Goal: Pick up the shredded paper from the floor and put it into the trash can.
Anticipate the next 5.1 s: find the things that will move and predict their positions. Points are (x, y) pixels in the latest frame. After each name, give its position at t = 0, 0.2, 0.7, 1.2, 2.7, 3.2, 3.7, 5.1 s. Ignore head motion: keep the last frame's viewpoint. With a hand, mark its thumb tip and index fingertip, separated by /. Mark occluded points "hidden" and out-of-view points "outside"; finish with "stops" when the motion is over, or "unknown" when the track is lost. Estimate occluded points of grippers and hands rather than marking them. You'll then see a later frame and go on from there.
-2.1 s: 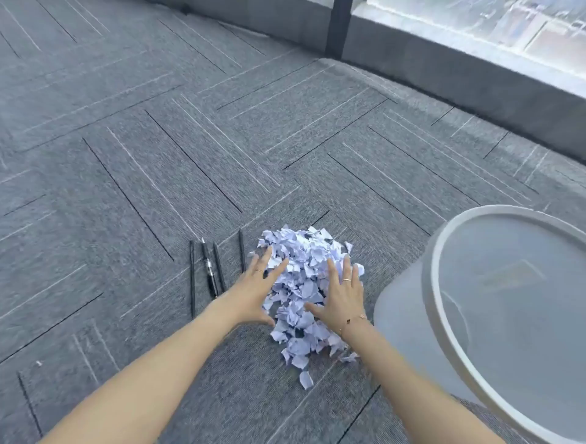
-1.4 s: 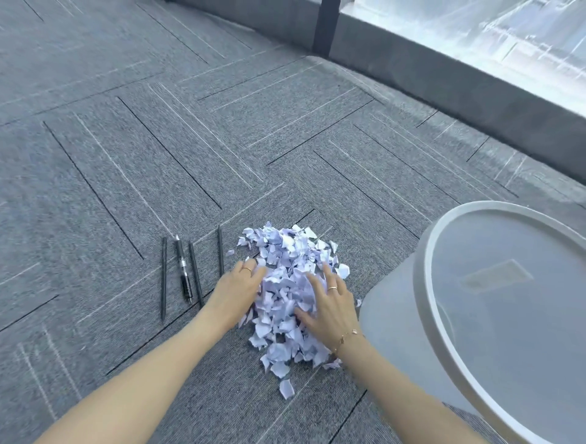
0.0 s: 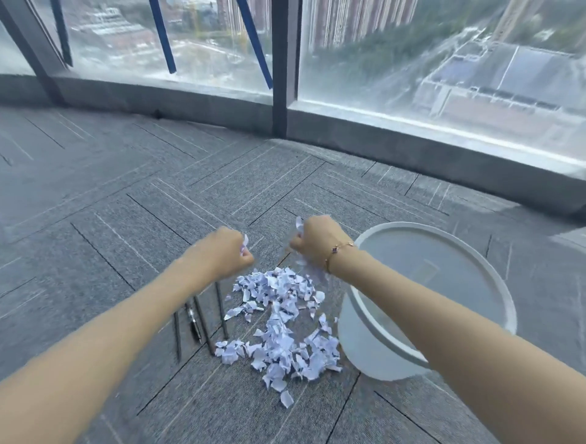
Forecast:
shredded white paper: (299, 240) (356, 230) (430, 283) (325, 352) (276, 324) (280, 329) (272, 341) (273, 322)
left hand: (243, 253)/(234, 263) (296, 225)/(288, 231) (423, 260)/(411, 270) (396, 276)/(391, 275) (246, 299)/(246, 272) (267, 307)/(263, 281) (254, 337)/(255, 319) (245, 327)/(236, 330)
right hand: (292, 234)/(308, 243) (351, 221)/(369, 232) (428, 268)/(445, 288) (449, 289)/(446, 297) (268, 284)/(279, 269) (279, 295)/(281, 276) (279, 330)/(282, 323) (286, 321)/(285, 324)

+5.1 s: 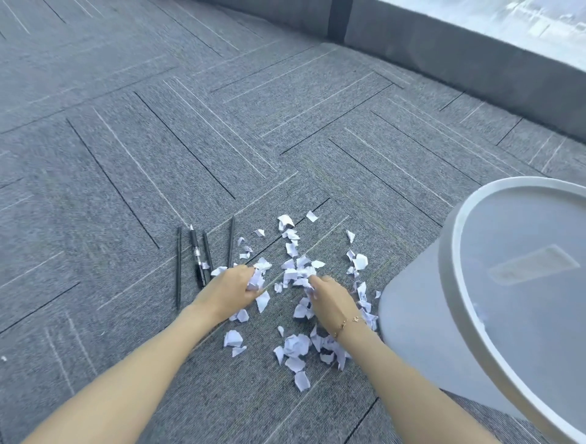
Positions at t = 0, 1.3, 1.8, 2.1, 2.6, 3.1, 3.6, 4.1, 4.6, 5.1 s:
shredded white paper: (295, 282) (562, 301) (498, 340) (498, 340) (498, 340) (498, 340) (498, 340) (498, 340) (300, 287) (305, 326)
left hand: (260, 284)/(248, 286) (534, 276)/(533, 292) (485, 262)/(493, 256) (518, 262)/(476, 267) (507, 234)/(505, 235) (296, 217)/(304, 203) (234, 267)/(237, 231) (272, 236)/(270, 203) (292, 248)/(301, 226) (301, 340)/(294, 288)
right hand: (312, 285)/(311, 289) outside outside/(580, 279) outside outside outside (320, 201)/(318, 192) (313, 230)/(324, 217) (329, 255)/(339, 233) (319, 337)/(328, 307)

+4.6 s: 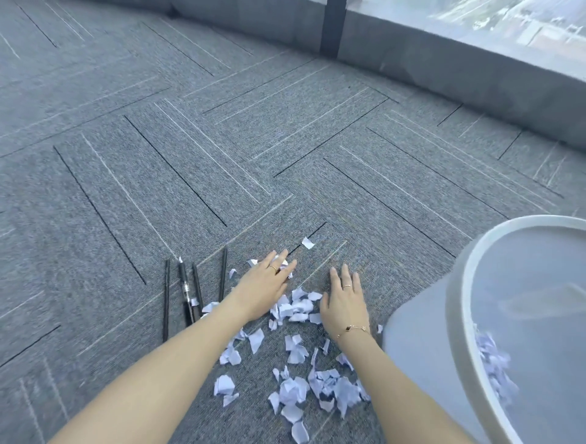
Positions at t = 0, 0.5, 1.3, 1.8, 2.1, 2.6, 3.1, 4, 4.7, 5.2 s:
shredded white paper: (295, 330) (300, 370) (286, 339) (276, 307) (275, 311) (265, 322) (308, 243) (448, 295) (274, 330) (274, 330)
left hand: (287, 280)/(296, 255) (297, 389)/(289, 329) (269, 361)/(262, 312) (263, 318)/(269, 292) (250, 317)/(263, 297) (227, 337)/(225, 346) (224, 266)/(205, 299) (550, 323)/(515, 319) (494, 324)/(511, 318) (515, 309)/(536, 292)
right hand: (327, 287)/(337, 261) (318, 384)/(327, 346) (296, 360)/(321, 317) (291, 316)/(299, 301) (297, 316)/(304, 317) (286, 338)/(293, 350) (316, 283)/(331, 328) outside outside outside

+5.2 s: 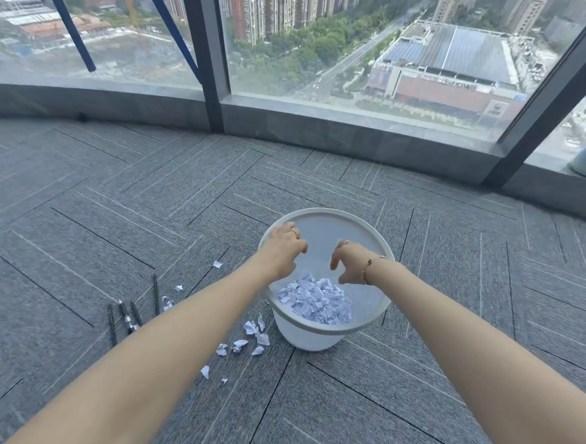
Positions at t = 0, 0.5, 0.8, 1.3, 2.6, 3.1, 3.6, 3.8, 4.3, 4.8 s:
shredded white paper: (314, 299) (314, 299) (314, 299) (314, 299) (172, 338) (188, 338) (191, 337) (195, 341) stops
left hand: (293, 254)/(305, 245) (214, 233)/(216, 227) (143, 283)/(152, 276) (122, 332)/(125, 322) (156, 339)/(157, 336) (170, 332)/(167, 310) (175, 353)/(177, 332) (173, 374)/(176, 349) (174, 370)/(169, 351) (188, 373)/(175, 348)
right hand: (336, 275)/(332, 267) (308, 234)/(322, 243) (235, 216)/(242, 221) (187, 286)/(188, 288) (181, 313)/(158, 304) (195, 312)/(186, 301) (207, 335)/(200, 328) (238, 322)/(234, 303) (236, 331)/(245, 322) (228, 344)/(228, 329)

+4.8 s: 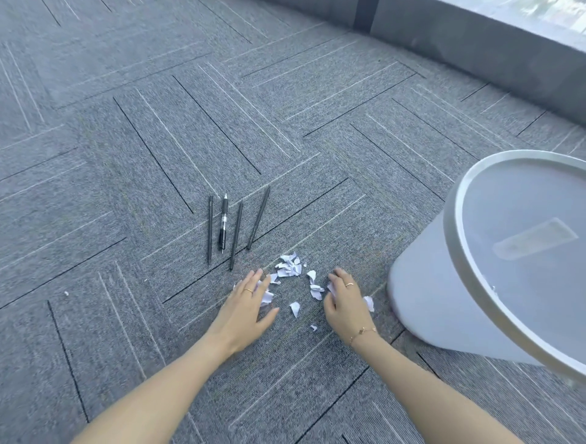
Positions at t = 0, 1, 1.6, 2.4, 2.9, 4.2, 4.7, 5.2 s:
shredded white paper: (291, 275) (300, 268) (301, 243) (337, 135) (496, 210) (284, 281) (284, 281) (274, 282)
left hand: (280, 304)/(270, 270) (304, 261)/(306, 246) (299, 224)/(292, 233) (380, 113)/(345, 130) (578, 211)/(561, 215) (325, 184)/(330, 182) (255, 257)/(262, 240) (269, 277)/(271, 253)
right hand: (328, 290)/(329, 272) (311, 273)/(316, 257) (313, 228)/(320, 236) (424, 147)/(434, 177) outside (500, 119)/(475, 120) (329, 222)/(325, 225) (310, 256)/(296, 235)

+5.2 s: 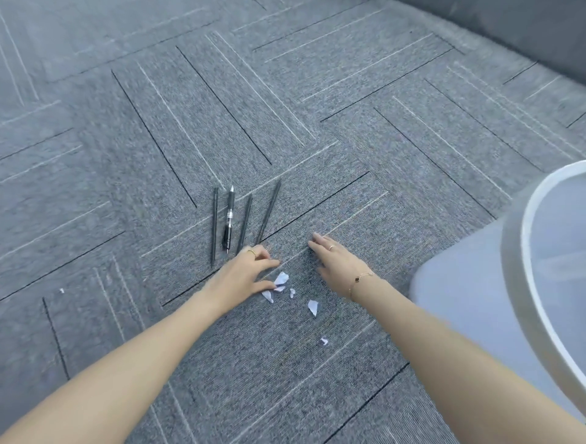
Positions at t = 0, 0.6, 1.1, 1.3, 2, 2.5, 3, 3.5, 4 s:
shredded white paper: (282, 287) (305, 287) (298, 289) (295, 289) (306, 301) (306, 298) (312, 297) (326, 337) (324, 329)
left hand: (277, 283)/(280, 256) (285, 303)/(298, 279) (266, 293)/(271, 288) (265, 282)/(271, 272) (288, 287)/(291, 284) (297, 297)/(298, 296) (295, 300)/(300, 295) (327, 341)/(330, 333) (322, 330)/(325, 325)
right hand: (323, 261)/(308, 236) (341, 283)/(338, 261) (327, 281)/(325, 283) (333, 274)/(331, 271) (323, 306)/(322, 304) (314, 315)/(313, 317) (333, 296)/(329, 284) (364, 302)/(362, 302) (356, 309)/(356, 307)

